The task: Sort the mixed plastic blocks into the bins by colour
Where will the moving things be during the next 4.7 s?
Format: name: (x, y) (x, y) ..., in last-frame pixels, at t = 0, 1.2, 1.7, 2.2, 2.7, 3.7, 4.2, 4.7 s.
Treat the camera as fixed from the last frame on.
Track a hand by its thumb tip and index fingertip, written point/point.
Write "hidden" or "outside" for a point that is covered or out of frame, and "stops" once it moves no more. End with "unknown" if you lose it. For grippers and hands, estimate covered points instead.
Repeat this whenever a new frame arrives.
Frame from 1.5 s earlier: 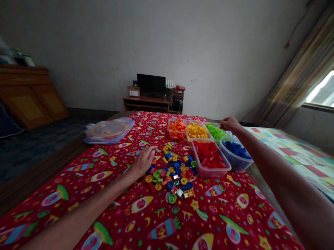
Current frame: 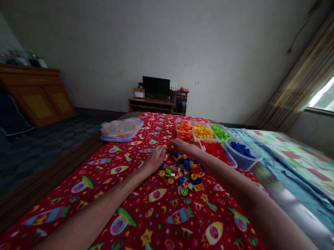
yellow block: hidden (184, 155) (184, 155) (183, 151) (181, 146) hidden hidden hidden
left hand: (165, 149)/(169, 151) (167, 152)/(170, 153) (172, 159)/(176, 156) (172, 160)/(174, 157) (173, 151)/(170, 152) (162, 146)/(165, 147) (166, 149)/(168, 150) (172, 159)/(173, 159)
right hand: (172, 149)/(171, 149) (193, 139)/(191, 142) (189, 153)/(186, 154) (181, 156)/(179, 155) (182, 150)/(177, 145) (202, 122)/(202, 121) (185, 147)/(184, 150) (190, 155)/(187, 156)

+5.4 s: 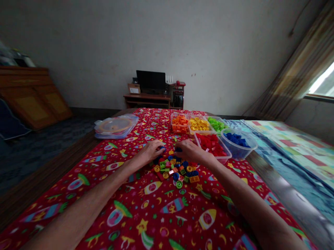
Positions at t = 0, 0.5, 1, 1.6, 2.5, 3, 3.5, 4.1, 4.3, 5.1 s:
blue block: (162, 148) (175, 144) hidden hidden hidden hidden hidden hidden hidden hidden
left hand: (165, 148)/(164, 150) (172, 142)/(170, 145) (169, 143)/(169, 145) (183, 176)/(191, 166) (160, 151)/(162, 149) (164, 152)/(168, 147) (170, 156)/(173, 151) (171, 149)/(170, 149) (173, 146)/(170, 149) (162, 139)/(163, 142)
right hand: (176, 154)/(176, 153) (174, 146)/(171, 145) (233, 126)/(232, 126) (236, 137)/(235, 141) (183, 151)/(181, 152) (181, 152)/(177, 152) (177, 151)/(173, 151) (176, 148)/(174, 148) (173, 147)/(169, 146) (238, 127)/(235, 127)

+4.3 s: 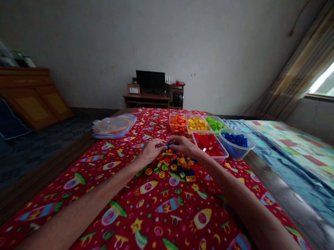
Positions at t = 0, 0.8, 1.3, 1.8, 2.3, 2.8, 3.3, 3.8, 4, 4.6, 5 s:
pile of mixed plastic blocks: (169, 165) (169, 165) (171, 163) (183, 161) (176, 164) stops
left hand: (170, 146)/(166, 148) (158, 139)/(160, 142) (154, 186)/(152, 154) (181, 158)/(177, 139) (154, 156)/(158, 152) (164, 155)/(167, 153) (164, 154)/(166, 154) (169, 150)/(166, 151) (173, 147)/(168, 142) (171, 141)/(171, 139) (160, 141)/(163, 141)
right hand: (169, 147)/(166, 146) (235, 126)/(232, 127) (222, 117)/(217, 119) (202, 128)/(198, 131) (174, 153)/(169, 156) (177, 148)/(171, 146) (172, 150)/(168, 150) (170, 152)/(164, 143) (168, 154)/(163, 146) (181, 145)/(180, 146) (211, 129)/(208, 128)

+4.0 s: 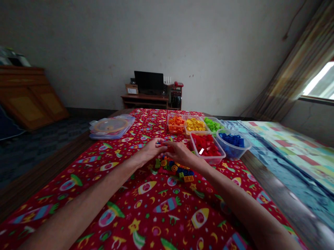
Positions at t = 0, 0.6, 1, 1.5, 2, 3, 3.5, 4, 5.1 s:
blue block: hidden hidden hidden hidden hidden hidden (175, 143) (174, 143) (227, 121)
left hand: (171, 147)/(167, 143) (169, 142)/(169, 140) (158, 142)/(161, 142) (159, 154)/(163, 152) (159, 150)/(160, 147) (164, 157)/(168, 158) (161, 155)/(168, 154) (166, 148)/(168, 145) (173, 150)/(174, 149)
right hand: (166, 154)/(161, 147) (179, 146)/(178, 147) (208, 129)/(205, 129) (175, 155)/(168, 155) (180, 152)/(173, 152) (177, 156)/(176, 155) (177, 137)/(173, 142) (175, 147)/(169, 144) (217, 122)/(216, 122)

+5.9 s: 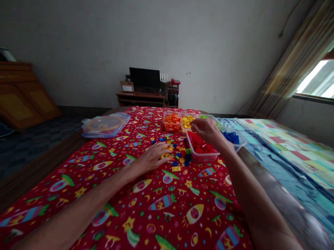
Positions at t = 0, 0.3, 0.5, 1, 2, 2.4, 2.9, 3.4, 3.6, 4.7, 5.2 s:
pile of mixed plastic blocks: (172, 154) (165, 155) (173, 156) (163, 155) stops
left hand: (168, 159)/(171, 154) (159, 145)/(160, 143) (172, 162)/(177, 155) (163, 148)/(164, 147) (149, 146)/(155, 145) (148, 146)/(154, 145) (147, 146)/(154, 145) (147, 147)/(154, 145) (148, 145)/(155, 144) (147, 150)/(150, 151) (148, 148)/(151, 149)
right hand: (195, 127)/(191, 129) (178, 151)/(174, 153) (183, 139)/(182, 144) (175, 146)/(175, 150) (164, 147)/(161, 149) (170, 140)/(170, 143) (187, 106)/(188, 107) (173, 138)/(172, 142) (171, 142)/(169, 145) (163, 148)/(162, 151) (166, 148)/(167, 149)

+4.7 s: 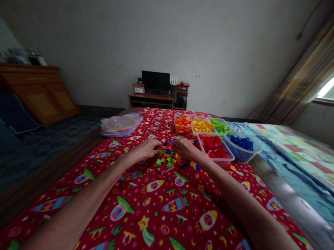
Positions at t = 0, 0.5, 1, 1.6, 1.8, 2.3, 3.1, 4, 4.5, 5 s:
yellow round block: hidden (161, 147) (168, 144) (194, 123) (201, 117) hidden hidden hidden hidden hidden
left hand: (159, 151)/(162, 152) (160, 149)/(163, 149) (166, 145)/(171, 139) (159, 141)/(163, 131) (156, 144)/(159, 136) (158, 147)/(163, 143) (160, 146)/(163, 141) (169, 149)/(170, 142) stops
right hand: (175, 149)/(174, 153) (178, 149)/(178, 150) (168, 147)/(169, 150) (193, 123)/(193, 128) (202, 114)/(202, 118) (209, 125)/(207, 122) (191, 127)/(189, 130) (187, 141)/(178, 138) (196, 161)/(184, 152) (193, 148)/(187, 148)

